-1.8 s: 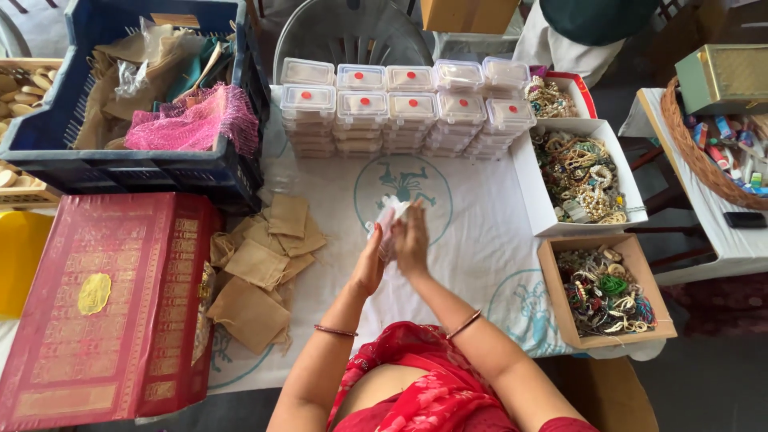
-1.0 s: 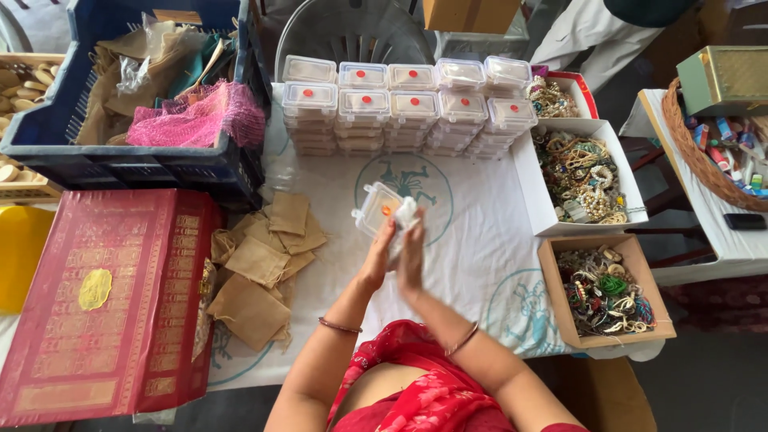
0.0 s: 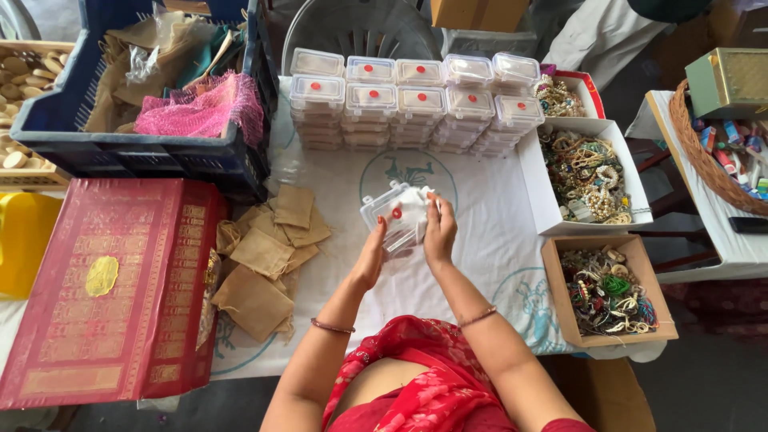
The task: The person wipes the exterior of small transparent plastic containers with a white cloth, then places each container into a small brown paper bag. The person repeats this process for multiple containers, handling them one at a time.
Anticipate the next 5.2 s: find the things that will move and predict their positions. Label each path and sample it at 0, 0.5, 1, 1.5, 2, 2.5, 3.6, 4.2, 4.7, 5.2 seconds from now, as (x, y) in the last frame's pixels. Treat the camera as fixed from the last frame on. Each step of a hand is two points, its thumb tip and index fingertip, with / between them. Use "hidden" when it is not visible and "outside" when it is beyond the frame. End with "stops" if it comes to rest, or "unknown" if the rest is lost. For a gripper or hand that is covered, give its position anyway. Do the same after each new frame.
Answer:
small clear plastic container with red dot: (391, 216) (388, 209) (394, 207) (387, 203) (407, 215) (409, 222) (420, 231) (400, 232) (393, 254) (393, 258)
white wiping cloth: (414, 209) (429, 199) (430, 199) (430, 218) (437, 209) (443, 198) (426, 203) (404, 230) (402, 242) (389, 269)
left hand: (378, 216)/(398, 204) (383, 216)/(390, 200) (389, 218)/(395, 199) (389, 217)/(397, 200) (399, 224)/(409, 209) (389, 220)/(412, 213) (414, 244)/(416, 207) (386, 218)/(387, 208) (387, 249)/(349, 206) (390, 286)/(370, 234)
right hand: (430, 206)/(425, 194) (422, 214)/(425, 194) (421, 220)/(422, 206) (442, 210)/(441, 197) (436, 210)/(439, 198) (439, 199)/(438, 184) (431, 209)/(451, 184) (410, 224)/(415, 217) (411, 247)/(403, 232) (385, 278)/(388, 273)

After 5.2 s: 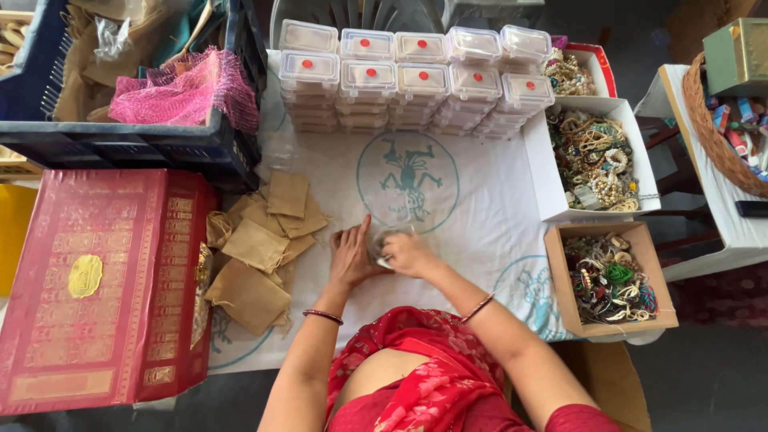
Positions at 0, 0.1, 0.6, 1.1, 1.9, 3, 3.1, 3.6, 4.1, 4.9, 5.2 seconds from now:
small clear plastic container with red dot: (391, 240) (390, 240) (390, 218) (390, 219) (387, 218) (394, 225) stops
white wiping cloth: (386, 251) (400, 240) (390, 237) (388, 226) (386, 234) (376, 202) (381, 204) (394, 209) (393, 201) (376, 198) (388, 198)
right hand: (383, 260)/(386, 255) (394, 251)/(395, 245) (394, 235)/(395, 231) (389, 233)/(390, 224) (395, 234)/(394, 230) (382, 219)/(374, 208) (388, 215)/(378, 207) (401, 217)/(395, 214) (399, 214)/(394, 207) (378, 214)/(373, 213) (393, 213)/(390, 211)

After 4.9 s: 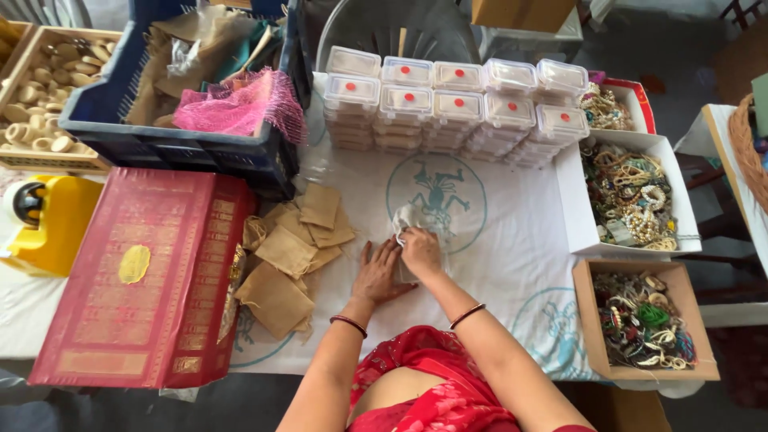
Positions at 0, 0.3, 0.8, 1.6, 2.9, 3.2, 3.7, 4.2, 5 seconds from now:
white wiping cloth: (407, 222) (418, 223) (408, 221) (412, 225) (413, 270) (419, 273) (428, 240) (422, 233) (410, 248)
right hand: (408, 238)/(403, 236) (422, 239)/(419, 236) (413, 240)/(409, 236) (418, 240)/(412, 236) (410, 270)/(411, 263) (418, 269)/(427, 266) (428, 230)/(435, 230) (424, 242)/(424, 235) (417, 256)/(409, 250)

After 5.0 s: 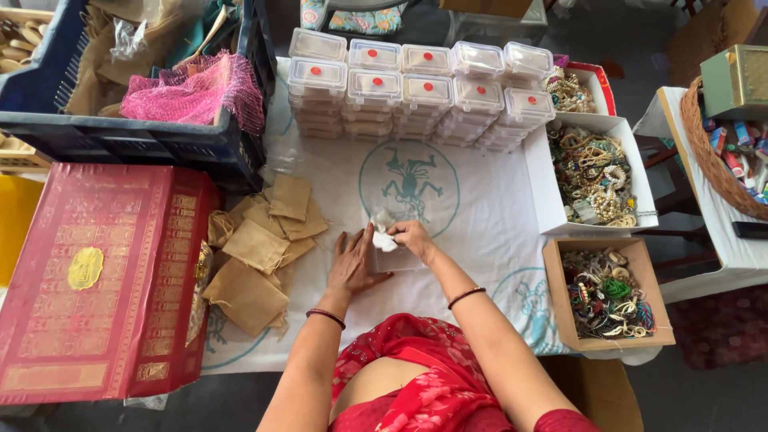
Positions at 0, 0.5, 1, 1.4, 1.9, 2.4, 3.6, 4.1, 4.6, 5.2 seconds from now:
white wiping cloth: (384, 233) (386, 248) (381, 259) (386, 257) (398, 232) (407, 201) (383, 221) (393, 219) (386, 239) (391, 256)
right hand: (392, 241)/(383, 235) (396, 258)/(395, 255) (389, 261)/(388, 254) (398, 252)/(402, 242) (412, 226)/(404, 217) (382, 229)/(383, 215) (380, 229)/(377, 220) (395, 224)/(391, 217) (388, 257)/(386, 253) (399, 240)/(397, 236)

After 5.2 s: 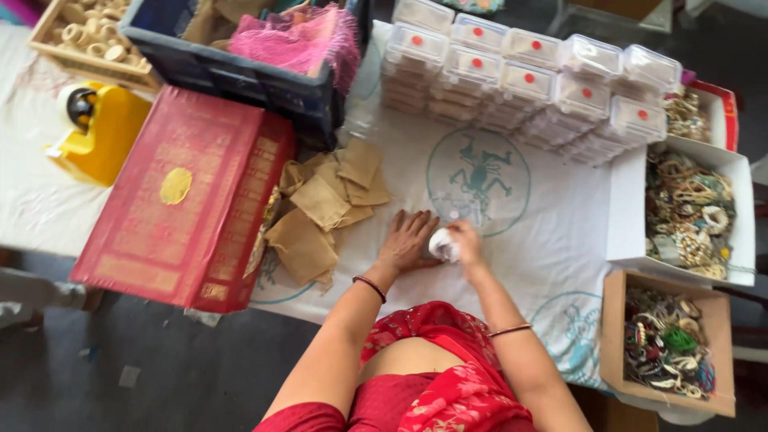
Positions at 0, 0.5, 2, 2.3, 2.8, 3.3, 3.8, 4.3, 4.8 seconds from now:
small clear plastic container with red dot: (456, 228) (450, 231) (475, 232) (497, 228) stops
white wiping cloth: (443, 245) (528, 232) (554, 241) stops
small brown drawstring pouch: (319, 202) (309, 200) (397, 221) (438, 237) (422, 242) (424, 242) (425, 245) (426, 244) (423, 233)
left hand: (437, 264)/(434, 215) (353, 224)/(326, 188) (375, 212)/(381, 209) (416, 226)/(424, 219) (397, 233)/(399, 222) (394, 231)/(389, 227) (416, 231)/(416, 227) (417, 235)/(421, 233) (422, 236)/(411, 219)
right hand: (454, 230)/(452, 226) (520, 248)/(540, 238) (461, 261)/(467, 254) (469, 245)/(471, 230) (452, 244)/(447, 230) (449, 239)/(451, 236) (427, 237)/(424, 230) (430, 235)/(428, 214) (435, 231)/(433, 226)

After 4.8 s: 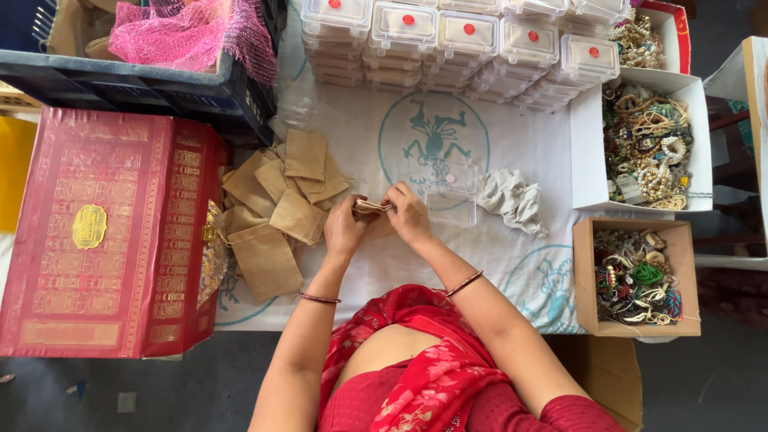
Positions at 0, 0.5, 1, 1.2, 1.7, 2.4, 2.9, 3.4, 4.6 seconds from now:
small clear plastic container with red dot: (451, 196) (451, 196) (451, 196) (451, 196) (451, 196) (425, 199) (425, 210) (423, 212) (595, 53)
small brown drawstring pouch: (373, 215) (378, 223) (379, 226) (381, 221) (406, 207) (418, 213) (425, 211) (423, 213) (594, 56)
left hand: (375, 215)/(361, 198) (362, 230)/(364, 220) (370, 246)/(369, 227) (370, 240)/(369, 221) (399, 221)/(397, 203) (415, 236)/(416, 220) (411, 234)/(412, 217) (414, 240)/(413, 218) (415, 239)/(413, 206)
right hand: (389, 207)/(386, 202) (393, 232)/(388, 229) (395, 236)/(390, 229) (394, 231)/(391, 225) (426, 208)/(418, 200) (430, 208)/(431, 206) (469, 186)/(455, 187) (437, 232)/(440, 219) (606, 81)/(628, 60)

